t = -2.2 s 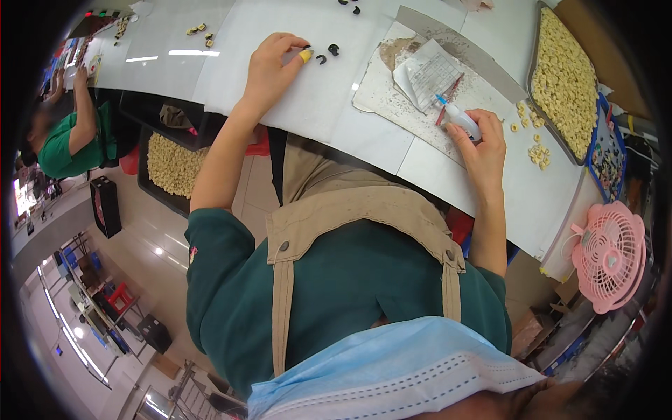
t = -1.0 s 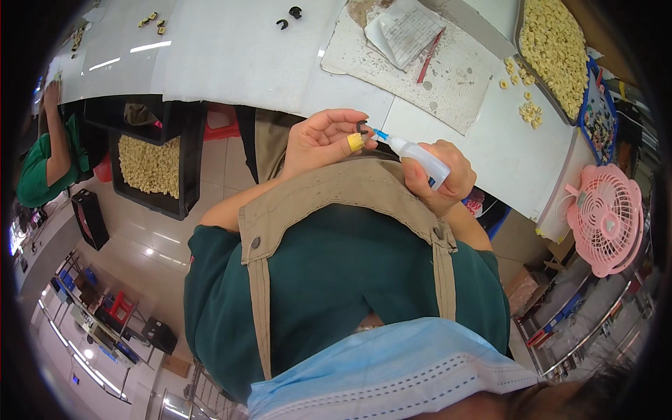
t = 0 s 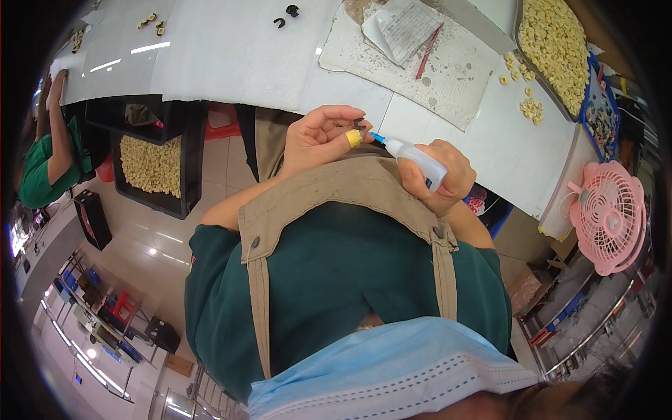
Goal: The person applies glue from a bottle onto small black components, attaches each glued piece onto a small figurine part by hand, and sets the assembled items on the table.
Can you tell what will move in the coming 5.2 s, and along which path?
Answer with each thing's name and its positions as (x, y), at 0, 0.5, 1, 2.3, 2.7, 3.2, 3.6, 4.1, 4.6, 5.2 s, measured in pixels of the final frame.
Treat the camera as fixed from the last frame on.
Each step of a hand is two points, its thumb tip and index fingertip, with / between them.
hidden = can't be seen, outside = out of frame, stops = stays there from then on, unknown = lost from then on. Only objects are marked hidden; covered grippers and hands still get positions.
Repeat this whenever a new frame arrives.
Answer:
white glue bottle with blue nozzle: (419, 163) (440, 139) (450, 67) stops
small black curved component: (358, 122) (357, 122) (349, 119) (376, 130) (379, 154) (380, 140) (377, 127) (378, 128) (365, 120) (153, 41)
small cream figurine part: hidden hidden hidden (383, 133) (384, 156) (384, 143) (379, 132) (381, 132) (366, 123) (152, 42)
right hand: (398, 161)/(416, 153) (421, 135)/(439, 126) (501, 78)/(507, 77) (388, 137)/(376, 114) (388, 156)/(387, 140) (385, 148)/(387, 128) (391, 142)/(393, 117) (395, 136)/(398, 121) (377, 134)/(378, 109) (415, 109)/(421, 90)

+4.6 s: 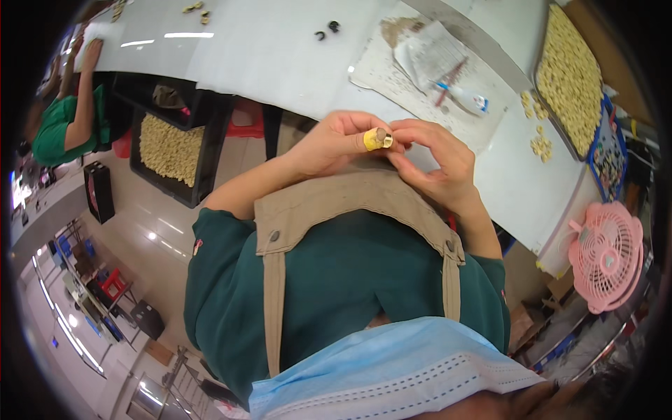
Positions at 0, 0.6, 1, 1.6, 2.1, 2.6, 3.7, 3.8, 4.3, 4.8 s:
white glue bottle with blue nozzle: (468, 100) (468, 100) (468, 100) (464, 112) (457, 167) (446, 181) (443, 179) (444, 179) (444, 188) (463, 175)
small black curved component: (386, 139) (197, 28) stops
small cream figurine part: (387, 142) (197, 29) stops
small black curved component: (320, 35) (320, 35) (317, 36) (378, 112) (390, 132) (390, 138) stops
left hand: (379, 134)/(393, 137) (269, 26)/(278, 11) (307, 37)/(320, 31) (369, 109)/(378, 98) (386, 140)/(391, 121) (384, 148)/(390, 129) (384, 150)/(391, 131) unknown
right hand: (396, 153)/(401, 130) (433, 135)/(441, 118) (450, 131)/(454, 121) (459, 120)/(475, 107) (442, 166)/(458, 155) (429, 176)/(448, 170) (426, 173)/(445, 168) (426, 173)/(445, 168) (427, 181)/(445, 176) (446, 166)/(465, 162)

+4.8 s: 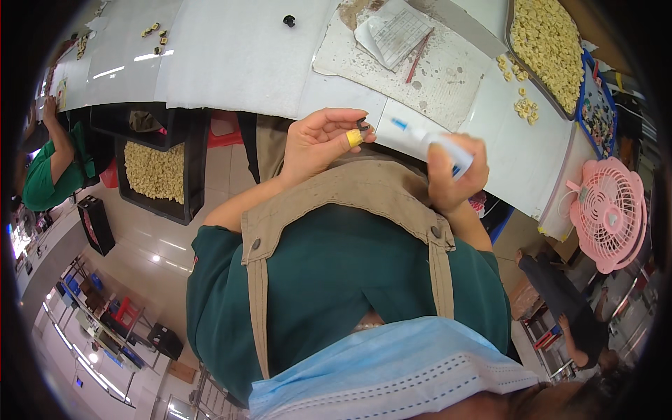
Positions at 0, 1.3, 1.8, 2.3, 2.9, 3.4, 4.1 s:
white glue bottle with blue nozzle: (445, 150) (440, 75) stops
small black curved component: (362, 124) (395, 126) (396, 130) (390, 148) (394, 150) (389, 127) (378, 117)
small cream figurine part: hidden (413, 134) (405, 131) (397, 148) (398, 153) (388, 131) (377, 120)
left hand: (357, 135)/(361, 112) (388, 132)/(397, 118) (386, 133)/(398, 122) (386, 148)/(397, 137) (393, 155)/(401, 143) (374, 121)/(401, 132) (362, 112)/(390, 123)
right hand: (426, 143)/(446, 136) (418, 139)/(422, 124) (405, 137)/(407, 118) (394, 153)/(399, 133) (390, 163)/(395, 147) (395, 139)/(415, 118) (384, 128)/(399, 106)

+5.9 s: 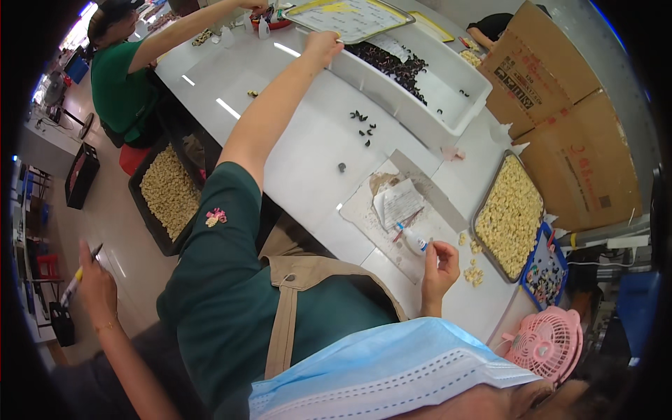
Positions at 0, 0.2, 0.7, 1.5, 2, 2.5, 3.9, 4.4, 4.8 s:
metal tray with yellow and white sheet: (349, 17) (353, 15) (309, 24) (226, 60) (230, 73) (206, 109) (336, 51) (329, 76) (329, 76)
left hand: (338, 36)/(333, 35) (347, 32)/(342, 34) (291, 47)/(288, 51) (211, 114)/(210, 125) (366, 90)/(375, 73) (210, 105)/(213, 100) (335, 87)/(333, 81) outside outside
right hand: (431, 248)/(436, 246) (432, 248)/(437, 245) (434, 247)/(440, 244) (432, 261)/(439, 258) (435, 271)/(441, 263) (422, 296)/(393, 291) (444, 261)/(439, 254) (446, 254)/(441, 245) (422, 258)/(416, 252)

